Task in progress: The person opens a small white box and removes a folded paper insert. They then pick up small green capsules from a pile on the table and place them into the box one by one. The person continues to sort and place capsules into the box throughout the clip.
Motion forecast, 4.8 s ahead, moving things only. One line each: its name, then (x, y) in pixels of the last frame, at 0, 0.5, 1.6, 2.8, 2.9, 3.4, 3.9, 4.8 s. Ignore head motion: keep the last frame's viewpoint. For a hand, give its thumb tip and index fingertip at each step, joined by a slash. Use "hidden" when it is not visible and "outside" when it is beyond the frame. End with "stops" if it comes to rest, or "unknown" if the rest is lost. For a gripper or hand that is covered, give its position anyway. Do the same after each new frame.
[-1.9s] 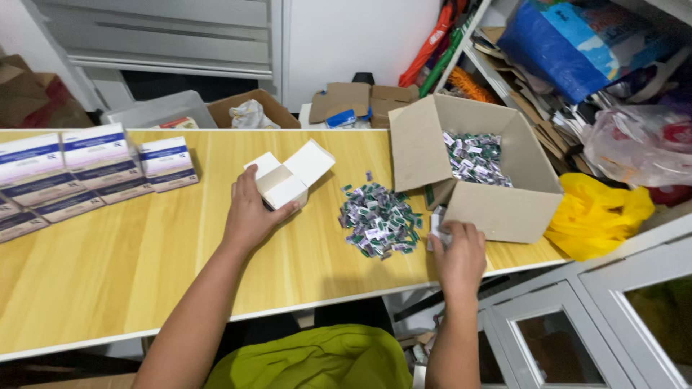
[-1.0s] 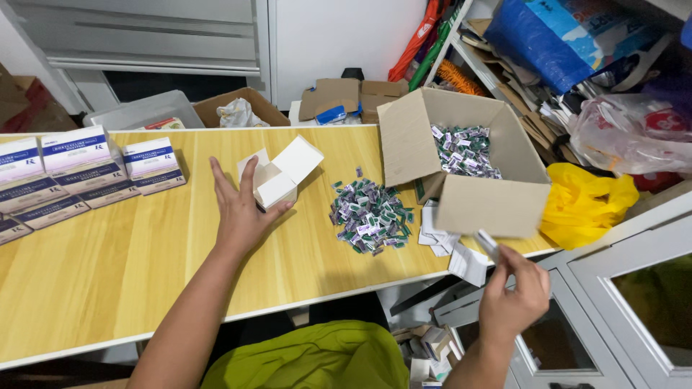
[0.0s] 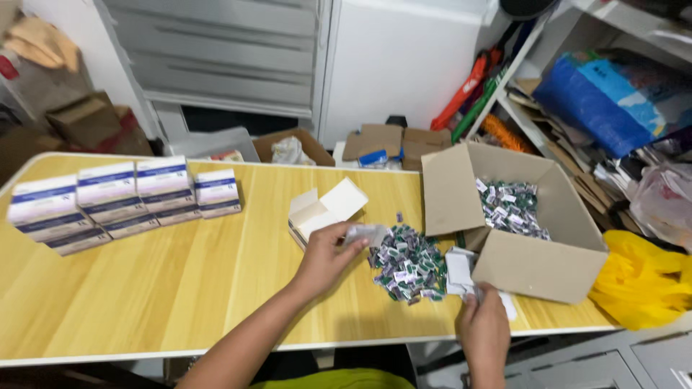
folded paper insert: (367, 234) (379, 238) (340, 203) (341, 210) (344, 211) (337, 218) (338, 207) (342, 218)
left hand: (365, 240)/(365, 229) (373, 249)/(377, 235) (327, 203)/(326, 197) (321, 196)/(325, 197) (322, 200)/(325, 196) (319, 201)/(319, 195) (313, 196)/(313, 193) (336, 219)/(336, 213)
right hand: (470, 294)/(482, 287) (396, 272)/(409, 246) (363, 199)/(364, 197) (355, 213)/(356, 196) (355, 216)/(356, 196) (359, 230)/(359, 219) (363, 207)/(371, 186) (349, 216)/(348, 213)

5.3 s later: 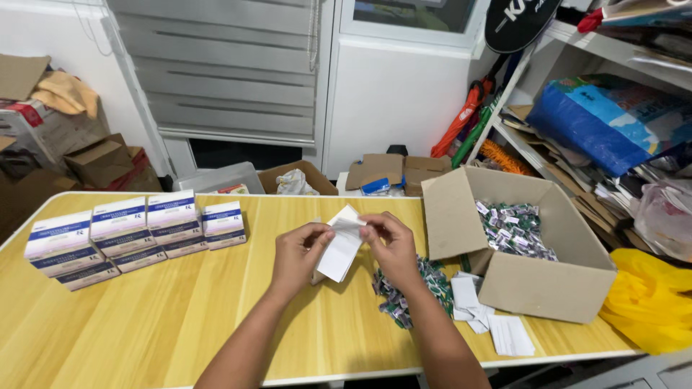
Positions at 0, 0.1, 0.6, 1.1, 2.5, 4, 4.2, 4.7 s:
folded paper insert: (342, 249) (344, 245) (348, 245) (348, 241) (347, 245) (355, 234) (355, 236) (351, 245)
left hand: (334, 234)/(331, 229) (333, 232)/(331, 229) (337, 235)/(335, 226) (331, 234)/(341, 233) (334, 232)/(334, 232) (343, 239)/(342, 223) (339, 241)/(340, 219) (334, 235)/(341, 227)
right hand: (359, 232)/(361, 218) (356, 237)/(359, 217) (358, 233)/(358, 229) (367, 235)/(359, 232) (356, 229)/(355, 231) (368, 223)/(363, 218) (364, 226)/(360, 222) (355, 236)/(353, 233)

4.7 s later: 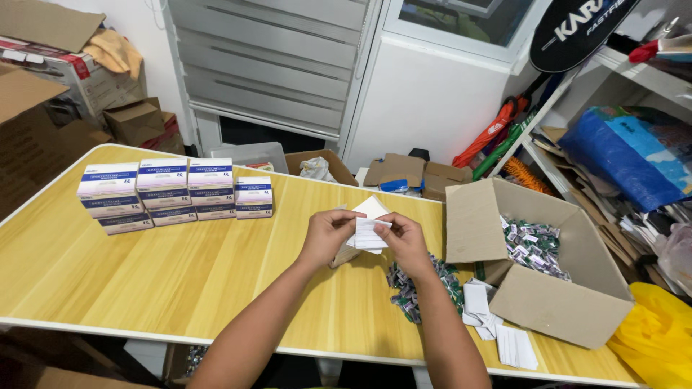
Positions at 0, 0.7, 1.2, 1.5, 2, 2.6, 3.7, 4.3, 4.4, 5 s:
small white carton: (346, 251) (346, 251) (346, 251) (346, 251) (346, 251) (346, 251) (346, 251) (346, 251) (346, 251) (322, 234)
folded paper insert: (371, 233) (366, 226) (363, 224) (363, 219) (363, 214) (363, 212) (361, 221) (396, 208) (383, 209) (346, 207)
left hand: (357, 221)/(364, 215) (353, 217)/(357, 208) (360, 218)/(360, 211) (359, 219)/(356, 211) (358, 215)/(355, 208) (367, 224)/(362, 210) (359, 215)/(356, 216) (326, 203)/(320, 188) (330, 223)/(316, 200) (338, 241)/(322, 206)
right hand: (376, 225)/(374, 223) (374, 228)/(374, 223) (367, 226)/(372, 217) (379, 218)/(379, 218) (380, 222)/(380, 218) (379, 219)/(382, 218) (372, 224)/(374, 222) (407, 210)/(408, 212) (396, 204)/(397, 205) (355, 204)/(355, 199)

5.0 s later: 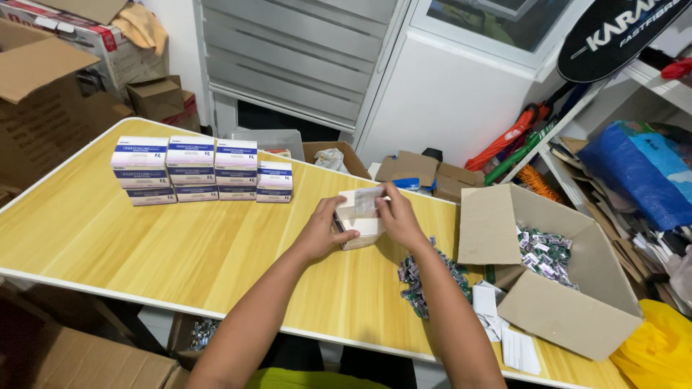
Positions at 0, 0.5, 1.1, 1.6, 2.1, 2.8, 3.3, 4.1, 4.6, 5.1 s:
folded paper insert: (369, 202) (366, 217) (356, 220) (351, 215) (358, 216) stops
left hand: (357, 236)/(342, 199) (363, 249)/(339, 199) (367, 248)/(346, 197) (365, 234)/(330, 197) (416, 274)/(417, 237) (439, 300)/(431, 258) (446, 299)/(434, 252) (411, 290)/(419, 279) (348, 285)/(350, 278) (338, 281)/(339, 268)
right hand: (376, 200)/(376, 196) (376, 216)/(376, 213) (358, 225)/(366, 223) (366, 227)/(358, 212) (457, 301)/(459, 276) (453, 296)/(451, 281) (456, 296)/(453, 288) (452, 287)/(452, 280) (428, 295)/(425, 291) (406, 271)/(401, 262)

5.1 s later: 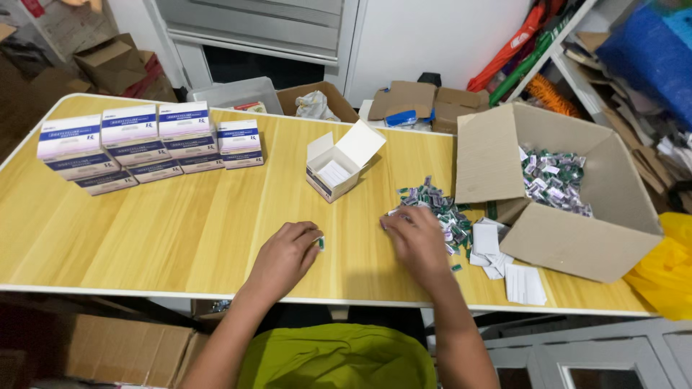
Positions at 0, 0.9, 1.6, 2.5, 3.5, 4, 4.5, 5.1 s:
green capsule packet: (320, 243) hidden (299, 230) (270, 241) stops
green capsule packet: hidden (332, 254) hidden (279, 238) stops
green capsule packet: hidden hidden hidden (321, 233) hidden hidden (290, 222) (290, 222)
green capsule packet: hidden hidden hidden (343, 242) (343, 242) (318, 236) (301, 226) (301, 226)
green capsule packet: hidden hidden hidden (319, 267) (294, 259) stops
left hand: (318, 249)/(318, 235) (307, 242)/(307, 234) (323, 262)/(323, 250) (325, 272)/(328, 258) (279, 230)/(280, 224) (280, 227)/(280, 221) (286, 229)/(285, 217) (384, 223)/(384, 220)
right hand: (390, 229)/(384, 221) (354, 255)/(349, 249) (429, 270)/(428, 265) (397, 241)/(396, 235) (298, 264)/(297, 257) (324, 237)/(323, 228) (365, 230)/(363, 222) (421, 235)/(420, 228)

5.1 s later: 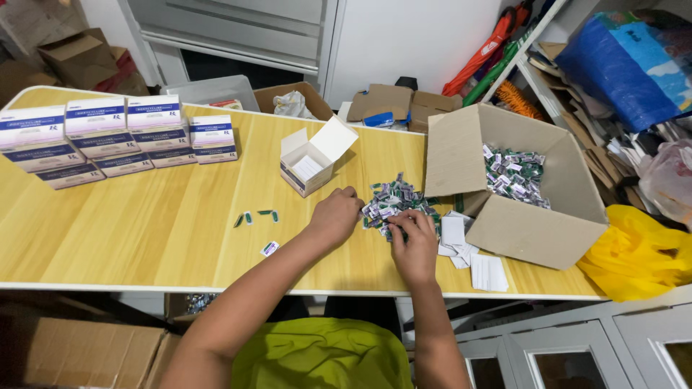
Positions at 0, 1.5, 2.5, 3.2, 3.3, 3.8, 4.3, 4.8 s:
green capsule packet: (269, 249) (269, 249) (269, 249) (269, 249) (269, 249) (269, 249) (263, 235) (255, 220)
green capsule packet: hidden (325, 246) (237, 244) (237, 247) (237, 247) (237, 247) (237, 247) hidden
left hand: (358, 216)/(358, 213) (323, 251)/(322, 246) (241, 250)/(235, 241) (234, 200)/(230, 206) (234, 203)/(235, 200) (266, 199)/(262, 202) (217, 238)/(213, 234) (224, 233)/(224, 233)
right hand: (392, 226)/(392, 219) (357, 244)/(350, 235) (354, 248)/(352, 243) (355, 249)/(352, 243) (352, 248)/(351, 242) (290, 248)/(290, 243) (265, 239)/(265, 236) (311, 218)/(311, 211)

